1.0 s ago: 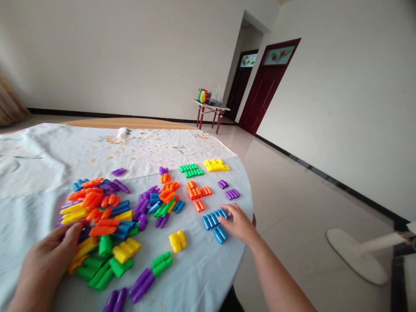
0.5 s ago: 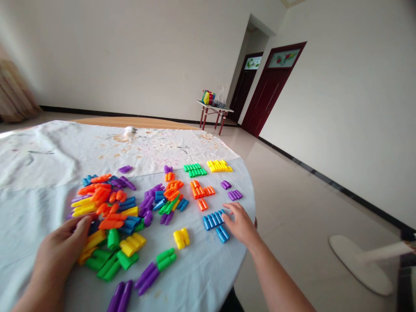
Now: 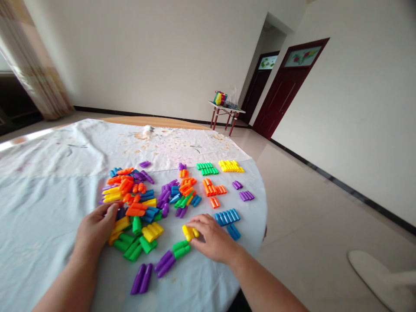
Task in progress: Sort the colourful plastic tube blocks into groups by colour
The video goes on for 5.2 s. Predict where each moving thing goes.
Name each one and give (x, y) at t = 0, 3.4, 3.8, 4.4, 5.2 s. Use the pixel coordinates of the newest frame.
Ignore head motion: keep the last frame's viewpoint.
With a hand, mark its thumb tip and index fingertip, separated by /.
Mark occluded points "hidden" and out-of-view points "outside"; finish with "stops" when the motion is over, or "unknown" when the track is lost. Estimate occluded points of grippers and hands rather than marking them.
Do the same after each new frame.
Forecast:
yellow tube block: (190, 232) (222, 162) stops
right hand: (193, 243)/(184, 228) (226, 163)/(221, 160) (218, 157)/(212, 154) (155, 241)/(150, 228) (156, 241)/(153, 222)

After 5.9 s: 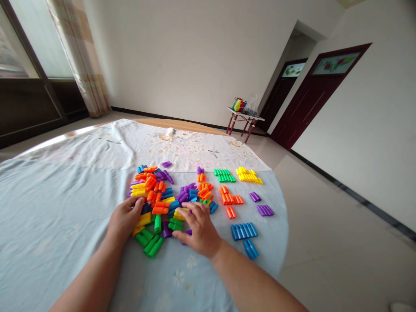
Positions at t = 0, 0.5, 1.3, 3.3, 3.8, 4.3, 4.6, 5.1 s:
purple tube block: (187, 236) (192, 229) (201, 219) (277, 202) (274, 206) stops
purple tube block: (167, 231) (166, 232) (186, 236) stops
green tube block: (202, 241) (206, 231) (201, 234) (201, 234) (201, 234) (201, 234) (201, 234) (198, 232)
right hand: (174, 236)/(176, 210) (168, 238)/(166, 229) (209, 222)/(203, 220) (278, 210)/(272, 200) (279, 215)/(268, 203) (275, 213)/(268, 202) (254, 200)/(249, 194) (187, 237)/(183, 225)

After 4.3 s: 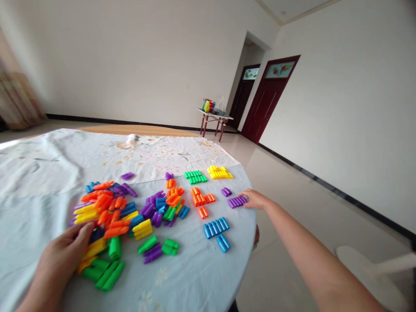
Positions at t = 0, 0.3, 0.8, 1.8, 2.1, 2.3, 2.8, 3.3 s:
green tube block: (148, 245) (148, 245) (149, 247) (163, 239) (161, 240) (170, 217) (211, 175) (206, 178)
right hand: (245, 205)/(238, 196) (223, 197)/(218, 192) (153, 254)/(148, 243) (162, 241)/(164, 236) (158, 249)/(161, 241) (172, 226)/(171, 214) (212, 177)/(213, 175) (208, 180)/(210, 179)

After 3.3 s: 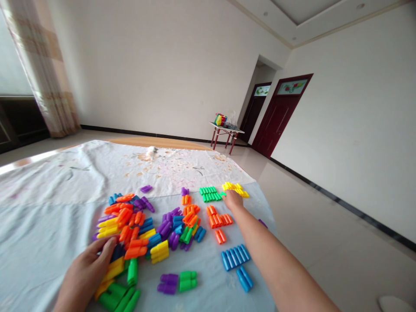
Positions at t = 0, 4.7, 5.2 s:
right hand: (224, 197)/(226, 196) (198, 256)/(193, 253) (175, 245)/(173, 236)

